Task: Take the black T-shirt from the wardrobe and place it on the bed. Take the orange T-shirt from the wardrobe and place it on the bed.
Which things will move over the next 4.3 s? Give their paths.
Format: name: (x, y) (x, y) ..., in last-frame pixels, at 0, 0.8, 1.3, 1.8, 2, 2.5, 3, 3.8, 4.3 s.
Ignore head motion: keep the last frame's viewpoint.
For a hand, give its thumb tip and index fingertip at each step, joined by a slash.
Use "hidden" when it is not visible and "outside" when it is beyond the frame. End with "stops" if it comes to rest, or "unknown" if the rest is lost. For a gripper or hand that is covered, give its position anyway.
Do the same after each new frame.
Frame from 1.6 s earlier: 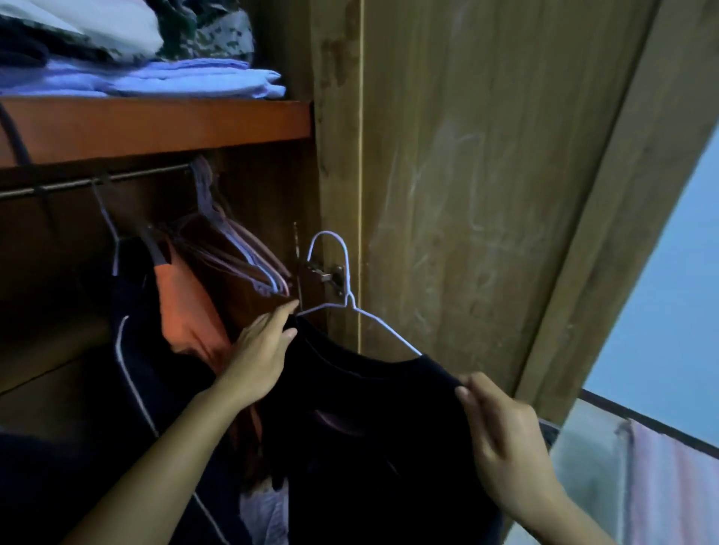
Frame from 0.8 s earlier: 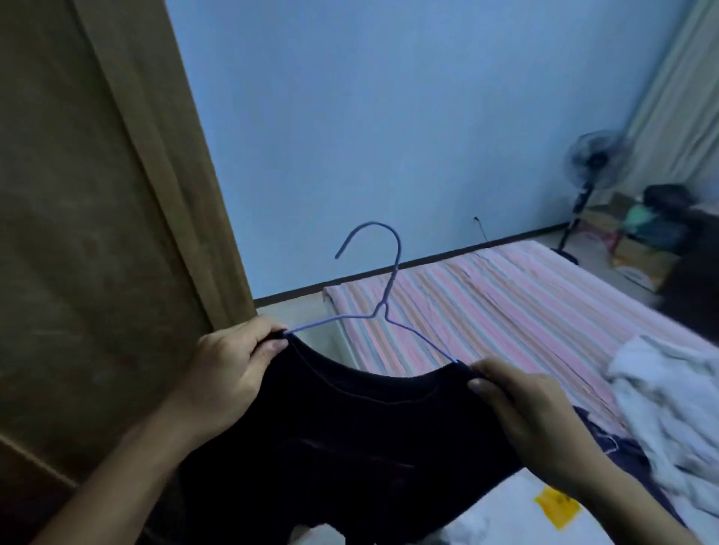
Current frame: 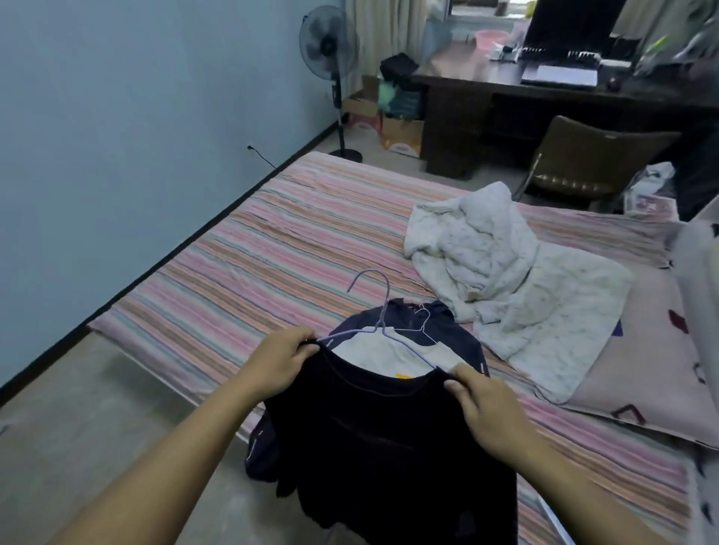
black T-shirt on wire hanger: (388, 449) (415, 390) (409, 397) (390, 421) stops
left hand: (314, 345)/(315, 348) (402, 340)/(405, 318) (401, 356)/(405, 332) (372, 319)/(371, 307) (315, 334)/(311, 317) outside unknown
right hand: (447, 381)/(447, 387) (463, 344)/(462, 346) (431, 359)/(442, 343) (378, 318)/(382, 313) (333, 321)/(336, 315) outside unknown

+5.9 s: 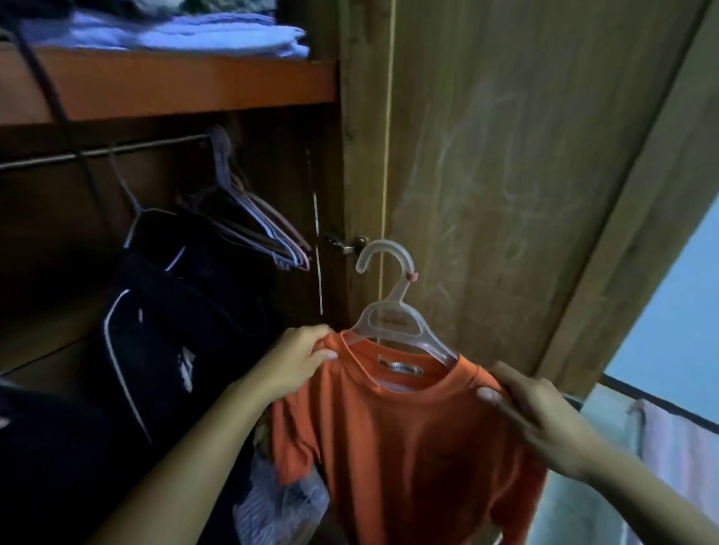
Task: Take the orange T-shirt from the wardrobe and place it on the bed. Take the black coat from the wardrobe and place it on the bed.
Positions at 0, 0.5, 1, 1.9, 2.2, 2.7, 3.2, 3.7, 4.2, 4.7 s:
orange T-shirt on clear hanger: (404, 455) (528, 528) outside outside outside outside outside stops
left hand: (333, 354)/(337, 350) (480, 421)/(493, 414) outside outside outside outside outside outside outside/(698, 506) (394, 373)/(382, 367)

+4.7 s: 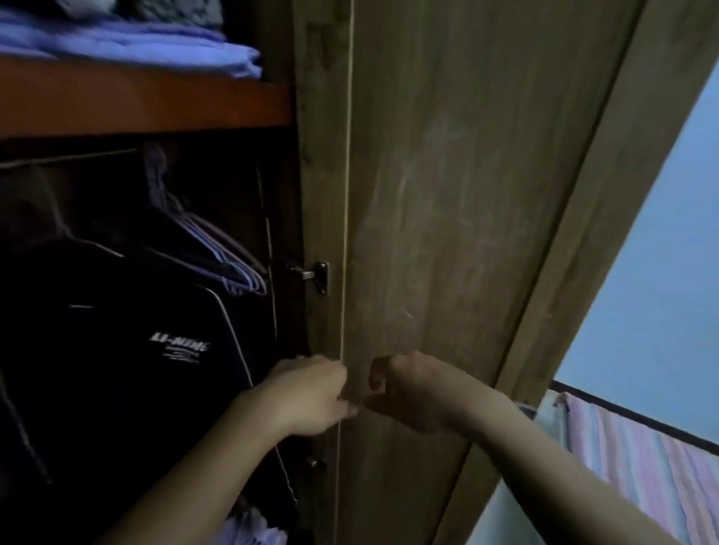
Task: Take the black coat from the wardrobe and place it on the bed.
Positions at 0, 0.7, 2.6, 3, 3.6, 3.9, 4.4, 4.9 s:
black coat with white piping: (135, 388) (141, 418) (361, 536) outside outside outside outside outside
left hand: (363, 404)/(348, 399) (122, 427)/(97, 402) (330, 403)/(304, 405) unknown
right hand: (360, 393)/(365, 386) (132, 311)/(160, 275) (484, 475)/(495, 468) unknown

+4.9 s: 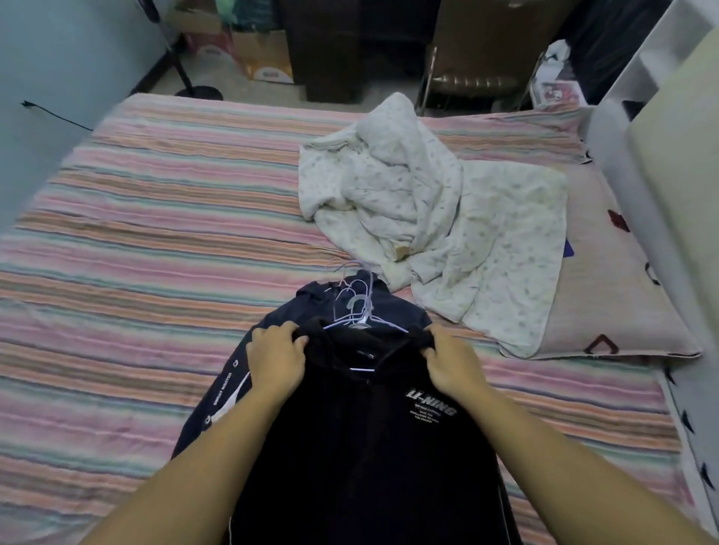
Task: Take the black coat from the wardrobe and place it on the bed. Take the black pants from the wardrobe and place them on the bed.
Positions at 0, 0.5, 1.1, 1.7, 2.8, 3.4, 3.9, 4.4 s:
black coat with white piping: (365, 444) (367, 415) (326, 463) stops
left hand: (302, 334)/(298, 329) (347, 383)/(346, 343) (300, 373)/(310, 356) outside unknown
right hand: (427, 348)/(423, 339) (388, 385)/(394, 344) (334, 384)/(343, 371) outside unknown

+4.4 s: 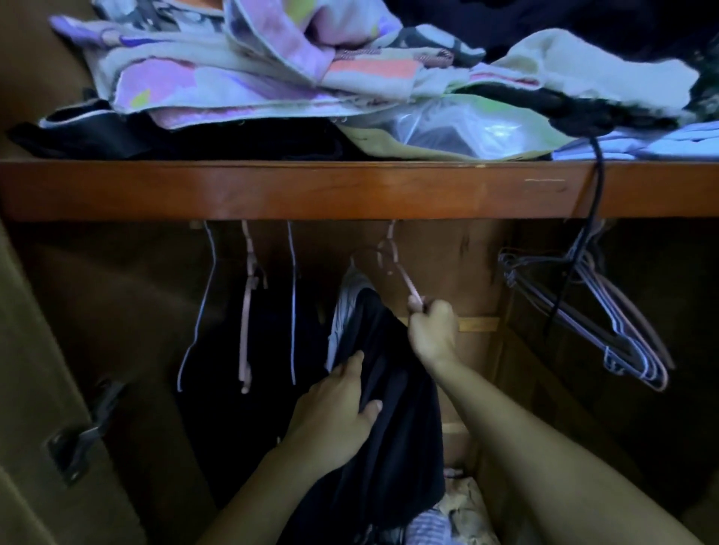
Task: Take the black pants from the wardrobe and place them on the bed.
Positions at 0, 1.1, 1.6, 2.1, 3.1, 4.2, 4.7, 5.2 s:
black pants with gray waistband on pink hanger: (382, 421) outside hidden hidden hidden hidden hidden hidden
left hand: (383, 392)/(361, 337) outside unknown
right hand: (415, 299)/(408, 307) outside unknown

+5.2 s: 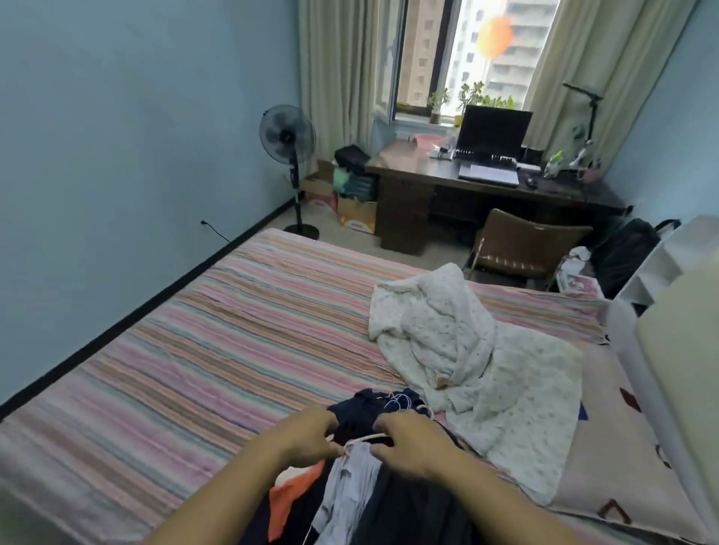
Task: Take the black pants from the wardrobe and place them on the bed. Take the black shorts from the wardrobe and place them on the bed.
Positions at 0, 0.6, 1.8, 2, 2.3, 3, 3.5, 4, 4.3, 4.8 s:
left hand: (342, 448)/(329, 433) outside unknown
right hand: (373, 443)/(381, 441) outside unknown

